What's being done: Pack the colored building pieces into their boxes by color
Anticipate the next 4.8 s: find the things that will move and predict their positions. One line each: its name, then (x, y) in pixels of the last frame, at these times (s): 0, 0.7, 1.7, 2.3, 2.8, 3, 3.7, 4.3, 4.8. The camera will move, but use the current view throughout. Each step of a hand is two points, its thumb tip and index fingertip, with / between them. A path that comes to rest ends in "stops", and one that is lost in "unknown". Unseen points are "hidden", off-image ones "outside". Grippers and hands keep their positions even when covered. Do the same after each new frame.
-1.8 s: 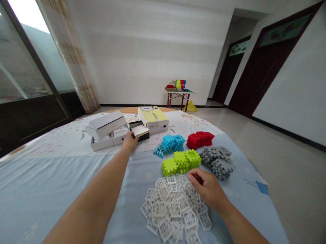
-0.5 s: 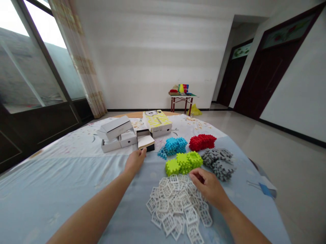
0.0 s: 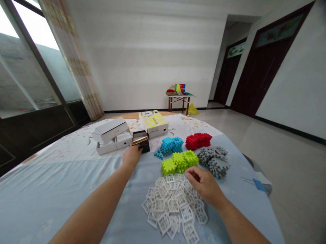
black shallow box: (141, 142) (126, 175) (122, 176) (121, 188) (127, 195) (128, 190) (133, 192) (137, 195) (137, 195)
flat white box lid: (140, 140) (112, 177) (129, 144) (127, 158) stops
left hand: (142, 149)/(141, 148) (96, 186)/(97, 188) (119, 195)/(98, 172) (100, 213)/(104, 177) (102, 217)/(109, 179) (108, 209)/(110, 178) (126, 214)/(124, 182) (127, 190)/(128, 179) (128, 184)/(131, 173)
right hand: (188, 174)/(186, 177) (184, 179)/(183, 180) (127, 150)/(131, 150) (134, 155)/(133, 147) (142, 176)/(140, 167) (154, 169)/(152, 161) (186, 167)/(183, 164) (179, 181)/(177, 175) (173, 204)/(169, 186)

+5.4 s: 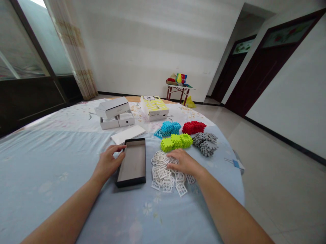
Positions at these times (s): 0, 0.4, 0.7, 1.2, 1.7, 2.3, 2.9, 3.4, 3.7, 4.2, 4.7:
small bunch of white window pieces: hidden (169, 158) (171, 148) (139, 161) (133, 163) (133, 163) (133, 163) (133, 163) (133, 163) (133, 163) hidden
small bunch of white window pieces: hidden hidden hidden hidden hidden hidden hidden (171, 166) (170, 162) (131, 160) (135, 165)
left hand: (124, 152)/(126, 147) (117, 148)/(118, 146) (119, 149)/(121, 148) stops
right hand: (167, 167)/(166, 157) (169, 160)/(167, 158) (172, 151)/(170, 149) (145, 153)/(142, 146) (169, 163)/(169, 155) (171, 164)/(168, 155) (169, 162)/(165, 155) (169, 175)/(163, 164) (170, 164)/(165, 161) (134, 155)/(128, 146) (154, 163)/(149, 153)

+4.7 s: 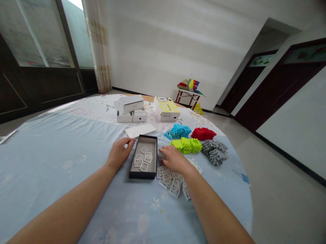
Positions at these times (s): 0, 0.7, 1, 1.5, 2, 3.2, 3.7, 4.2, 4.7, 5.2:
small bunch of white window pieces: (161, 155) (166, 151) (170, 145) (149, 156) (147, 159) (147, 159) (147, 159) hidden hidden hidden
small bunch of white window pieces: hidden hidden hidden hidden hidden (169, 165) (170, 157) (147, 156) (147, 156) hidden
right hand: (163, 161)/(159, 151) (168, 152)/(166, 152) (171, 146)/(169, 144) (153, 153)/(149, 147) (166, 162)/(164, 156) (168, 169)/(168, 167) (167, 160)/(167, 158) (156, 153)/(154, 144) (168, 159)/(166, 154) (166, 169)/(164, 158)

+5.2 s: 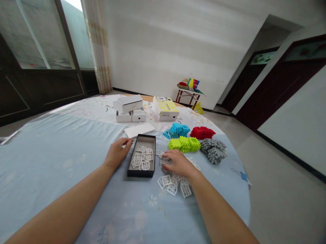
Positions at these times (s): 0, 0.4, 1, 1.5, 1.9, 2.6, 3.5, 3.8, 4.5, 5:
small bunch of white window pieces: (166, 159) (164, 155) (161, 144) (144, 158) hidden hidden hidden hidden hidden hidden
small bunch of white window pieces: hidden hidden hidden hidden hidden (175, 157) (170, 145) (147, 145) (144, 155) hidden
small bunch of white window pieces: hidden hidden hidden hidden hidden hidden hidden hidden (160, 151) (164, 156)
right hand: (164, 167)/(162, 157) (167, 157)/(163, 154) (160, 148)/(158, 143) (167, 149)/(164, 145) (179, 155)/(177, 151) (175, 160)/(173, 155) (171, 144)/(168, 140) (151, 142)/(148, 138) (162, 155)/(158, 150) (167, 158)/(165, 156)

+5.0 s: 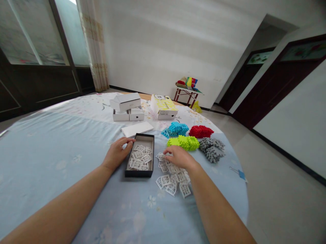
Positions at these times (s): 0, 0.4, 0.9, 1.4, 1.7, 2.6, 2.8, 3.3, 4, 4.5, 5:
small bunch of white window pieces: (163, 156) (162, 155) (162, 156) (154, 146) (144, 154) hidden hidden hidden hidden hidden hidden
small bunch of white window pieces: hidden hidden hidden hidden hidden (170, 164) (170, 163) (174, 164) (149, 139) (143, 150) hidden
right hand: (166, 157)/(164, 155) (163, 158)/(164, 152) (162, 159)/(161, 156) (155, 144)/(157, 147) (153, 143)/(152, 139) (167, 171)/(166, 159) (169, 169)/(166, 159) (172, 165)/(165, 160) (149, 140)/(149, 132) (166, 166)/(164, 156) (167, 188)/(167, 162)

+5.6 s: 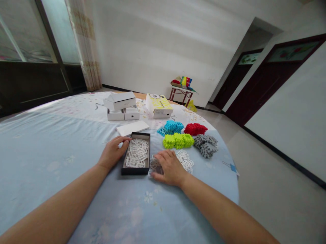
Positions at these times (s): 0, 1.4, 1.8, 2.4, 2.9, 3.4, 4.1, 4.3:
small bunch of white window pieces: hidden hidden hidden (170, 157) (171, 152) (145, 142) (139, 149) (139, 149)
left hand: (129, 142)/(132, 141) (129, 142)/(132, 140) (129, 142)/(132, 140) (129, 143)/(131, 140) (123, 141)/(126, 141) stops
right hand: (153, 174)/(155, 157) (169, 151)/(171, 148) (169, 159)/(167, 153) (168, 163)/(168, 157) (171, 154)/(171, 157) (147, 146)/(146, 140) (160, 159)/(163, 150) (159, 163)/(161, 153)

